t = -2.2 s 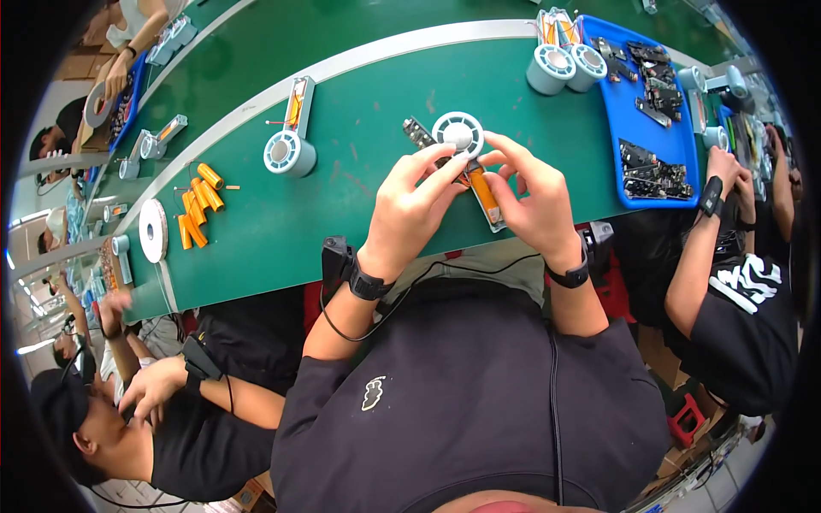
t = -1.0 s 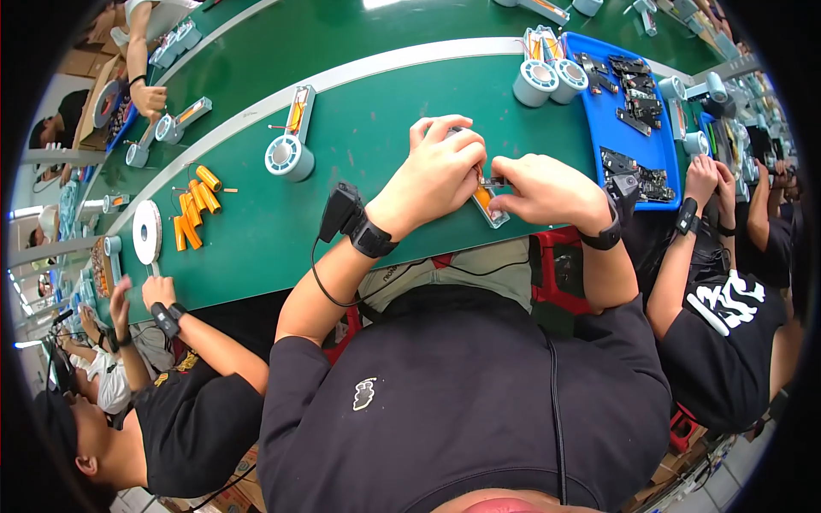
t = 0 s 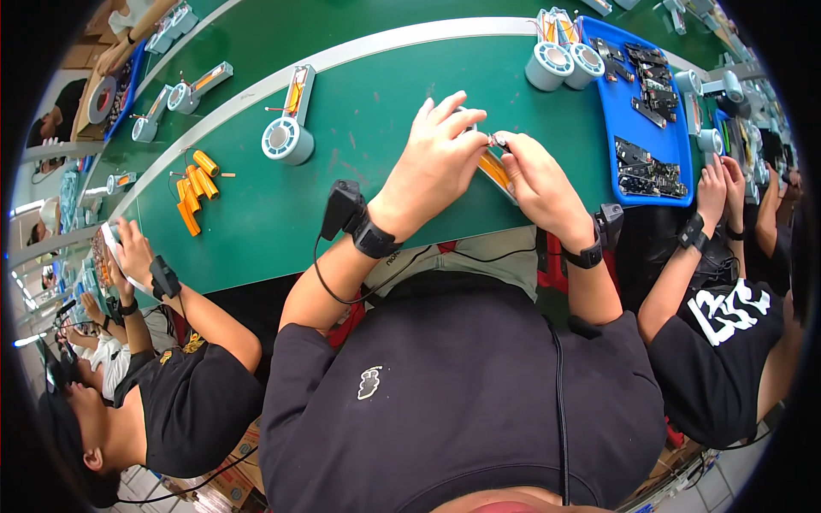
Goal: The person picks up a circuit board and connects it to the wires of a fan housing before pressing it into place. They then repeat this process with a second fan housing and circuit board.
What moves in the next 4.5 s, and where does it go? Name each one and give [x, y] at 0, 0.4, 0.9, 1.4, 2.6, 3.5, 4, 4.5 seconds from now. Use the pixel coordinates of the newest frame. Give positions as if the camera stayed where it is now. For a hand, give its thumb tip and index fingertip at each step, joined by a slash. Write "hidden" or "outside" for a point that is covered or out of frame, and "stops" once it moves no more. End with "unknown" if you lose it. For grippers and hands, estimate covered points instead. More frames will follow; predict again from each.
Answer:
light blue fan housing with battery: [490, 164] [495, 166] [480, 154] [478, 144] [345, 70] hidden hidden hidden
black circuit board: [499, 142] [503, 151] [505, 158] [504, 157] [361, 69] hidden hidden hidden
black circuit board: hidden hidden hidden hidden hidden [396, 220] [408, 163] [399, 158]
left hand: [480, 149]/[479, 144] [473, 151]/[480, 138] [467, 166]/[471, 154] [465, 160]/[470, 152] [322, 77]/[338, 55] [412, 227]/[406, 182] [422, 170]/[433, 158] [388, 160]/[402, 148]
right hand: [503, 159]/[497, 140] [507, 161]/[501, 144] [507, 164]/[506, 140] [513, 163]/[499, 150] [631, 148]/[628, 135] [444, 218]/[440, 206] [451, 150]/[448, 142] [415, 157]/[411, 147]

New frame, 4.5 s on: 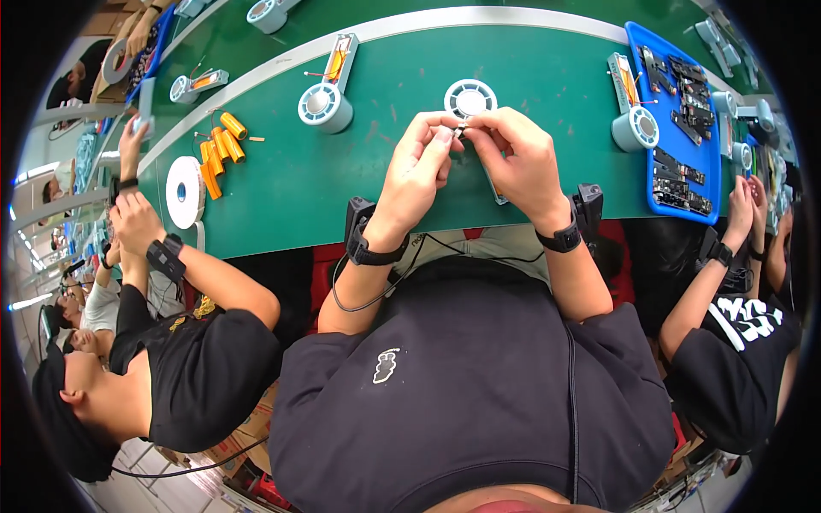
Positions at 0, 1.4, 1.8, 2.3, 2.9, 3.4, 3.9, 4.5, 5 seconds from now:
black circuit board: [455, 132] [455, 140] [436, 136] [447, 138] [455, 134] [456, 148] [466, 134] [461, 142] [446, 123]
left hand: [445, 132]/[458, 124] [465, 147]/[464, 135] [451, 140]/[447, 110] [456, 153]/[462, 122] [455, 147]/[461, 118] [453, 157]/[458, 128] [463, 151]/[464, 116] [462, 155]/[464, 124] [452, 131]/[447, 104]
right hand: [472, 134]/[470, 122] [482, 134]/[504, 128] [502, 125]/[509, 122] [471, 135]/[464, 120] [475, 139]/[466, 130] [468, 144]/[459, 135] [479, 136]/[473, 131] [479, 139]/[468, 131] [471, 130]/[472, 113]

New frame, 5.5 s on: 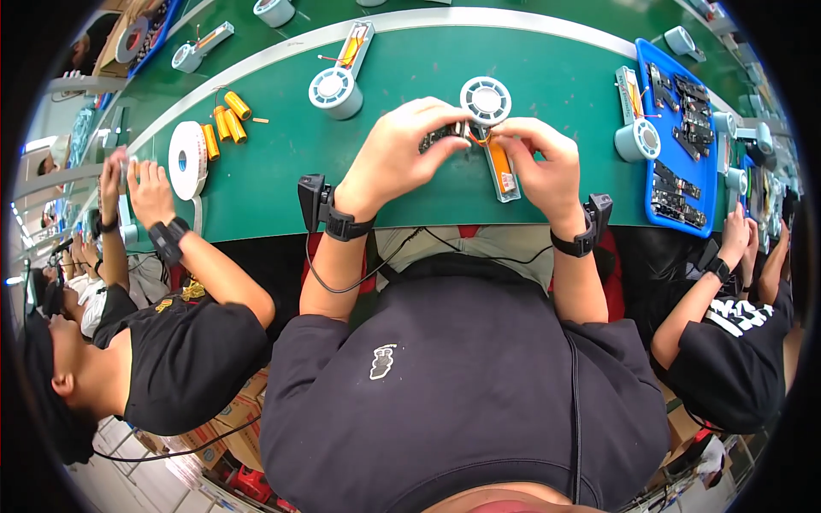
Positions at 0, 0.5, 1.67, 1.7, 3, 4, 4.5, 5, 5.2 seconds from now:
light blue fan housing with battery: [493, 131] [493, 131] [493, 131] [493, 131] [513, 135] [518, 100] outside outside outside
black circuit board: [444, 133] [483, 132] [534, 147] [534, 151] [542, 134] [537, 113] outside outside outside
light blue fan housing with battery: outside outside outside outside outside outside [608, 11] [565, 75] [579, 84]
light blue fan housing with battery: [198, 51] [198, 51] [198, 51] [198, 51] [198, 51] [198, 51] [198, 51] outside outside
left hand: [459, 138]/[467, 105] [479, 149]/[488, 121] [497, 145]/[502, 132] [496, 140]/[501, 129] [480, 128]/[485, 117] [473, 103]/[478, 101] outside [324, 4]/outside outside
right hand: [499, 142]/[495, 130] [493, 133]/[493, 126] [515, 160]/[518, 155] [517, 159]/[519, 153] [524, 141]/[527, 121] [529, 149]/[530, 122] outside [566, 120]/[532, 106] [575, 148]/[546, 132]

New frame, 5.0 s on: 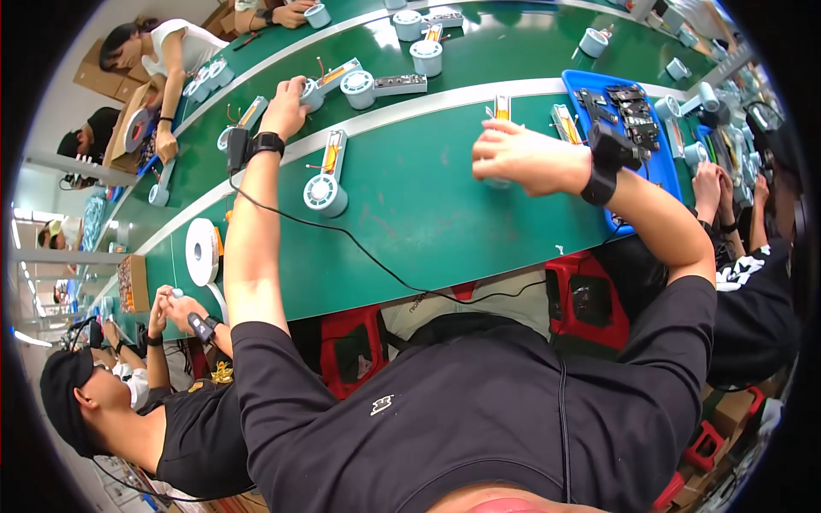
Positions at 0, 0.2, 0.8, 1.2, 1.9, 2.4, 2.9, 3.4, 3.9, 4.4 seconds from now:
light blue fan housing with battery: [327, 181] [327, 181] [327, 181] [327, 181] [327, 181] [331, 173] [337, 173] [335, 171] [336, 166] [341, 156]
light blue fan housing with battery: [500, 139] [511, 142] [549, 146] [544, 130] [538, 110] stops
light blue fan housing with battery: [322, 86] [329, 79] [432, 109] [525, 109] [506, 121] stops
light blue fan housing with battery: [240, 127] [240, 127] [240, 127] [240, 127] [240, 127] [240, 127] [240, 127] [312, 105] [320, 128] [322, 222]
light blue fan housing with battery: [427, 54] [427, 54] [427, 54] [427, 54] [457, 44] [450, 17] hidden hidden hidden hidden
left hand: [308, 110]/[302, 80] [322, 97]/[307, 71] [460, 143]/[427, 113] [534, 148]/[499, 119] [377, 178]/[353, 164] [345, 188]/[331, 169] [349, 186]/[339, 168] [348, 184]/[337, 170] [349, 185]/[336, 171] [347, 172]/[337, 159]
right hand: [521, 173]/[490, 169] [534, 194]/[505, 189] [540, 175]/[543, 129] [539, 133]/[533, 94] [480, 82]/[461, 60] [430, 39]/[420, 27] [320, 110]/[283, 102] [351, 88]/[319, 95] [372, 118]/[331, 116] [393, 182]/[336, 163]

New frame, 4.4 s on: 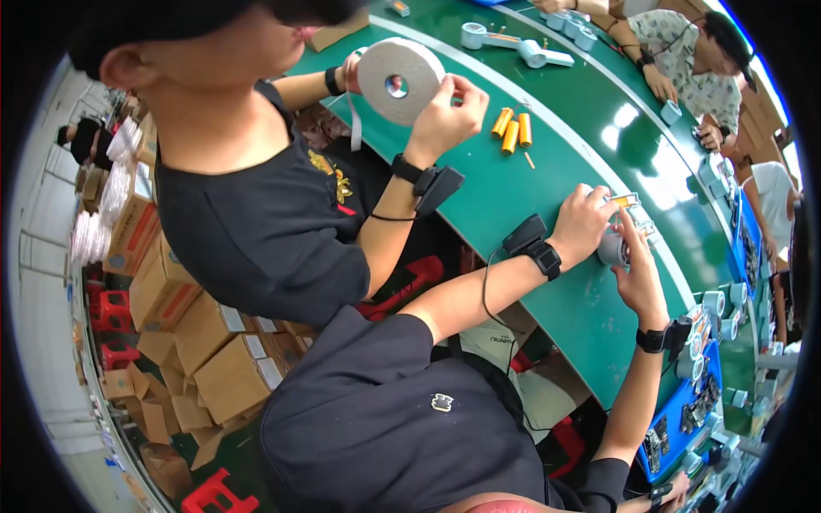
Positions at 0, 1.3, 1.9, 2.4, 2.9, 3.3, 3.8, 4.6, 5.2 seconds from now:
light blue fan housing with battery: [611, 204] [604, 208] [636, 263] [622, 295] [635, 287] [627, 291] [625, 278] [635, 272] [635, 272]
light blue fan housing with battery: [621, 244] [657, 279] [618, 280] [596, 262] [618, 253] stops
left hand: [602, 218]/[611, 203] [586, 223]/[597, 188] [619, 267]/[636, 263] [616, 294]/[621, 296] [619, 293]/[636, 296] [612, 291]/[635, 292] [604, 198]/[610, 166] [576, 258]/[594, 220] [558, 260]/[574, 240]
right hand: [616, 268]/[619, 209] [629, 303]/[641, 316] [609, 316]/[619, 302] [574, 293]/[589, 289] [593, 301]/[605, 295] [613, 311]/[632, 300] [596, 314]/[616, 300] [626, 319]/[629, 311] [692, 358]/[692, 360]

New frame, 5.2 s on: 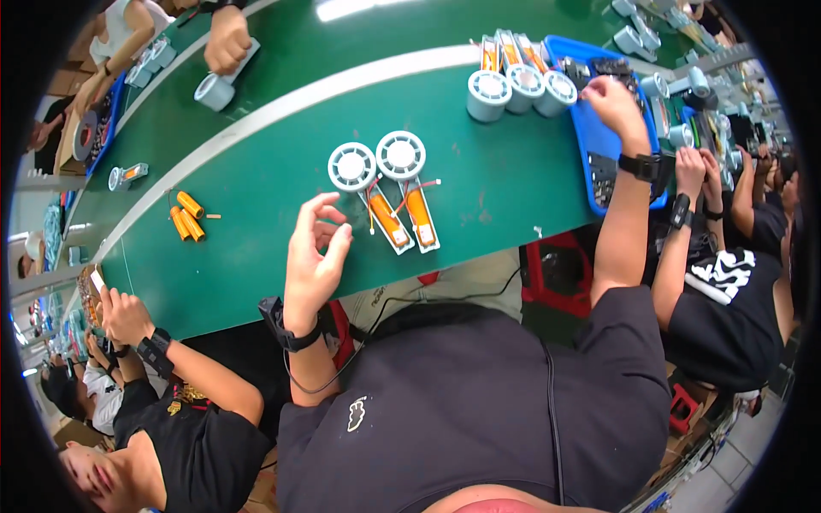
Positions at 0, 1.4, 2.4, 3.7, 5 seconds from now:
left hand: [347, 230]/[336, 197] [341, 216]/[355, 193] [366, 209]/[366, 188] [366, 203]/[370, 186] [346, 223]/[352, 214]
right hand: [586, 87]/[589, 85] [381, 217]/[372, 208] [373, 202]/[377, 200] [375, 195]/[368, 190] [355, 220]/[365, 208]

